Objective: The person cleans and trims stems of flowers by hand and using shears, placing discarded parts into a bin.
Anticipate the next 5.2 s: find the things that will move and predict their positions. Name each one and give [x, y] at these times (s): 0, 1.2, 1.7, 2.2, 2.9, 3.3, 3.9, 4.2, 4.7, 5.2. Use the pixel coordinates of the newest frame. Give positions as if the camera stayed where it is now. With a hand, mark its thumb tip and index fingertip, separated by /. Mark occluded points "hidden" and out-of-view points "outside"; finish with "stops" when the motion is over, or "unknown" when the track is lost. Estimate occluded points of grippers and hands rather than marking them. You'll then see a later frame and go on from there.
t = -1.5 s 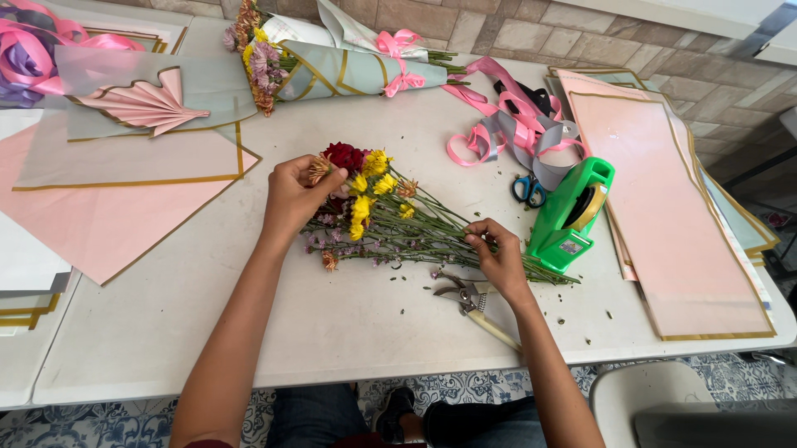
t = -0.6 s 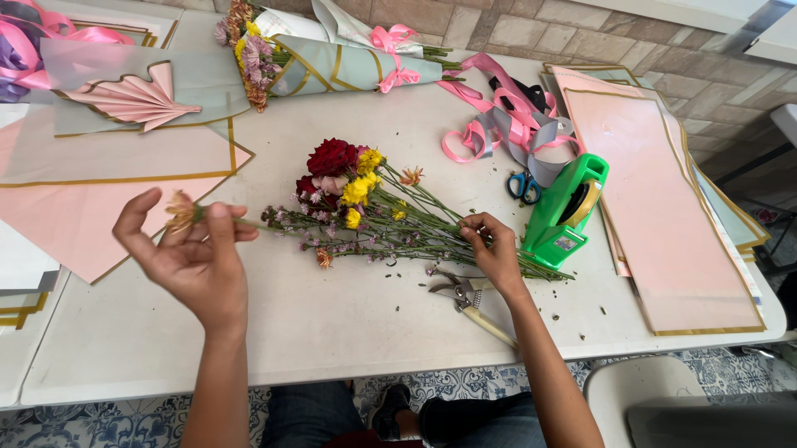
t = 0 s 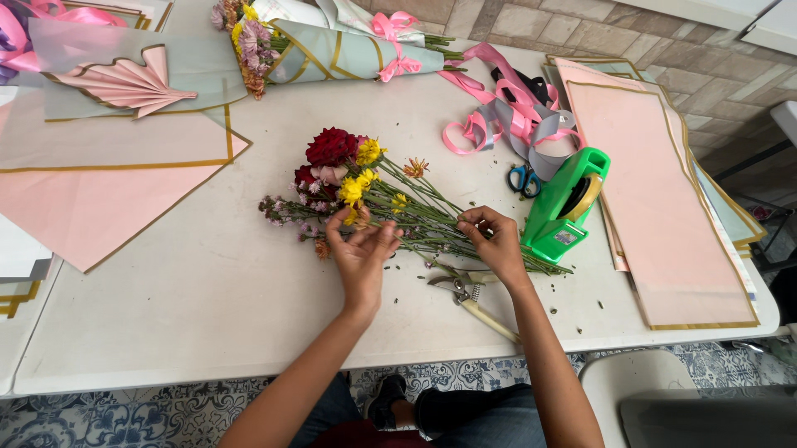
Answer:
small bunch of orange and purple flowers: [380, 239] [394, 214] [395, 216] [398, 215] [401, 216] [399, 218] [350, 165] [344, 178] [353, 184] [353, 183]
yellow chrysanthemum spray: [380, 195] [380, 195] [380, 195] [380, 195] [380, 195] [380, 195] [380, 195] [380, 195] [366, 228] [410, 173]
left hand: [390, 229]/[351, 211] [394, 214]/[349, 205] [376, 231]/[363, 221] [408, 220]/[415, 203] [419, 221]/[420, 212] [411, 216]/[409, 205] [361, 159]/[357, 147] [340, 161]/[339, 150] [353, 169]/[351, 155] [351, 169]/[349, 154]
right hand: [460, 223]/[459, 219] [439, 247]/[440, 242] [441, 239]/[440, 236] [433, 253]/[434, 246] [440, 255]/[435, 247] [444, 250]/[442, 245] [441, 252]/[437, 252] [453, 249]/[451, 246] [428, 234]/[425, 232] [459, 199]/[456, 198]

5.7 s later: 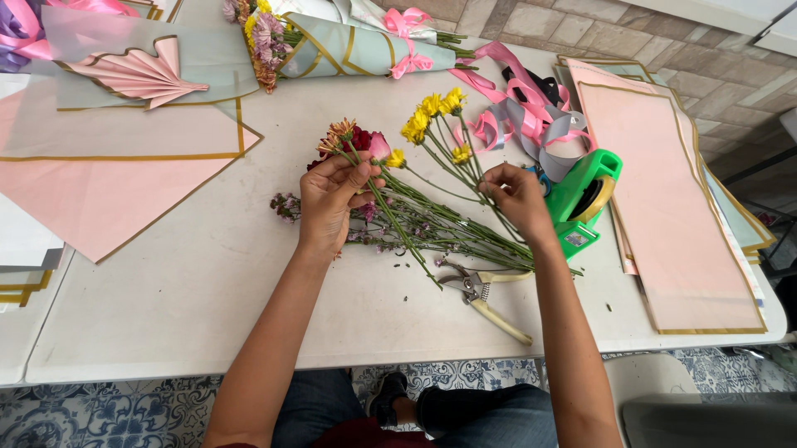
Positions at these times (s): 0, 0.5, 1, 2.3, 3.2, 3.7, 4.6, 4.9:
small bunch of orange and purple flowers: [369, 178] [371, 180] [370, 181] [400, 193] [392, 193] [413, 203] [413, 189] [403, 185]
yellow chrysanthemum spray: [457, 149] [428, 175] [434, 180] stops
left hand: [368, 166]/[367, 152] [373, 166]/[370, 152] [372, 165]/[369, 153] [412, 190]/[410, 179] [398, 180]/[397, 174] [415, 195]/[411, 190] [435, 213]/[426, 182] [423, 201]/[418, 177]
right hand: [480, 186]/[479, 183] [464, 193]/[459, 189] [427, 219]/[426, 215] [455, 203]/[449, 203] [491, 184]/[489, 181] [421, 227]/[430, 213] [423, 222]/[422, 216] [423, 233]/[434, 223]

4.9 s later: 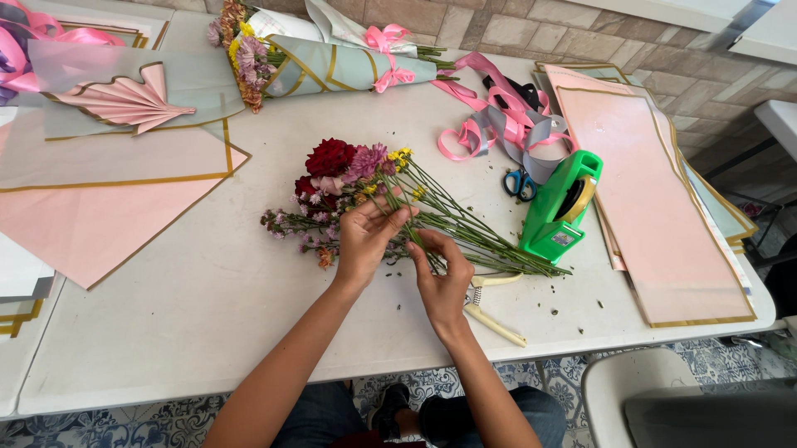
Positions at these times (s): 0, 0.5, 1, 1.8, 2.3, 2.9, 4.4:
small bunch of orange and purple flowers: [389, 197] [380, 195] [424, 182] [429, 167] [421, 179] [437, 163] [414, 178]
large bunch of roses and mixed flowers: [392, 218] [392, 218] [392, 218] [389, 200] [388, 210] stops
left hand: [409, 211]/[403, 188] [398, 205]/[393, 181] [406, 270]/[426, 253] [398, 221]/[401, 225] [370, 242]/[367, 247] [365, 242]/[360, 230] [353, 212]/[360, 208]
right hand: [411, 242]/[421, 232] [427, 254]/[424, 246] [457, 246]/[454, 237] [452, 221]/[452, 213] [447, 236]/[447, 227] [457, 224]/[455, 217] [448, 248]/[445, 237]

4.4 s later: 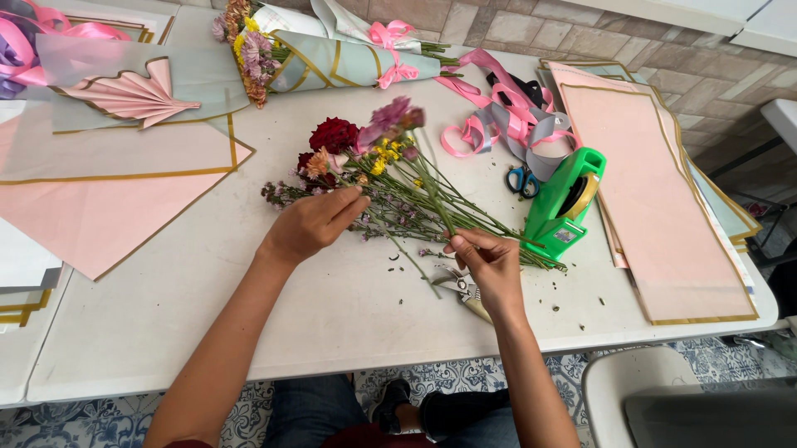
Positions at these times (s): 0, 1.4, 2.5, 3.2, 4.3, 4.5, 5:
small bunch of orange and purple flowers: [417, 168] [383, 195] [371, 207] [394, 280] [393, 205] [379, 214] [331, 278]
left hand: [357, 201]/[364, 197] [373, 212]/[378, 211] [407, 239]/[419, 225] [422, 278]/[431, 277] [410, 241]/[414, 211] [405, 247]/[410, 221] [382, 295]/[385, 287]
right hand: [451, 238]/[448, 227] [407, 271]/[405, 262] [431, 260]/[428, 253] [431, 256]/[423, 256] [404, 263]/[397, 261] [410, 269]/[403, 266] [399, 285]/[393, 286]

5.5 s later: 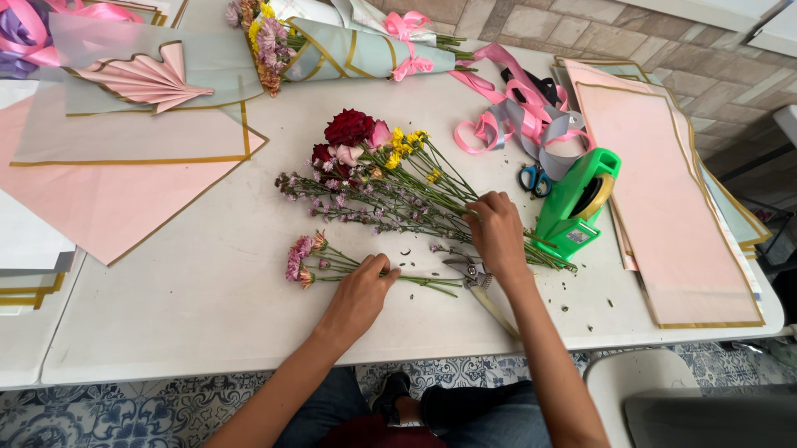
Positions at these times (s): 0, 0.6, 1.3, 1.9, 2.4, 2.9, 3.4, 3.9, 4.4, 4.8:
small bunch of orange and purple flowers: [349, 266] [347, 263] [366, 262] [369, 261] [368, 260] [371, 258] [370, 257] [371, 258] [391, 279] [391, 279]
large bunch of roses and mixed flowers: [403, 193] [403, 193] [403, 193] [403, 193] [403, 193] [401, 193] [393, 176] [393, 177] [422, 195] [422, 195]
yellow chrysanthemum spray: [433, 174] [433, 174] [433, 174] [433, 174] [433, 174] [430, 174] [419, 160] [412, 160] [433, 174] [433, 174]
thin stem with pale buds: [436, 189] [454, 161] [407, 202] [394, 263] [392, 264] [389, 264] [388, 267] [390, 265] [374, 288] [374, 288]
left hand: [386, 279]/[395, 276] [389, 279]/[395, 276] [400, 280]/[407, 277] [395, 281]/[404, 281] [389, 281]/[406, 270] [387, 280]/[404, 274] [384, 279]/[403, 276] [395, 280]/[408, 272] [453, 304]/[456, 300] [593, 323]/[584, 326]
right hand: [464, 213]/[467, 209] [481, 191]/[478, 191] [469, 238]/[460, 236] [441, 273]/[434, 272] [448, 283]/[451, 264] [483, 250]/[483, 219] [478, 229]/[478, 192] [461, 240]/[464, 202] [494, 248]/[497, 228] [594, 284]/[595, 271]

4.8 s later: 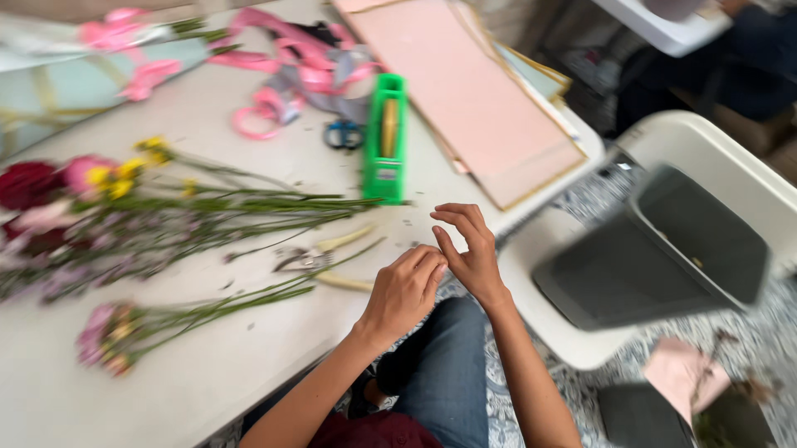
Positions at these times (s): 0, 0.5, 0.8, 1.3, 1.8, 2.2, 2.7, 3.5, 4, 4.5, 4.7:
long branching orange flower stem: hidden [629, 184] [629, 184] [634, 213] [638, 236] [641, 250] [707, 255] [756, 275] [766, 287] [755, 281] [750, 288]
left hand: [444, 265]/[441, 269] [582, 265]/[572, 269] [638, 225]/[629, 227] [584, 229]/[591, 209] [574, 247]/[570, 239] [677, 237]/[659, 243] [746, 208]/[755, 217] [702, 289]/[704, 288] [712, 281]/[711, 279] [715, 276]/[715, 276] [718, 277]/[719, 277]
right hand: [435, 227]/[430, 215] [579, 230]/[576, 224] [641, 209]/[642, 206] [607, 225]/[611, 212] [607, 253]/[608, 240] [630, 273]/[633, 258] [673, 269]/[681, 262] [723, 275]/[730, 267] [741, 279]/[747, 277] [738, 275]/[736, 276] [731, 281]/[729, 279]

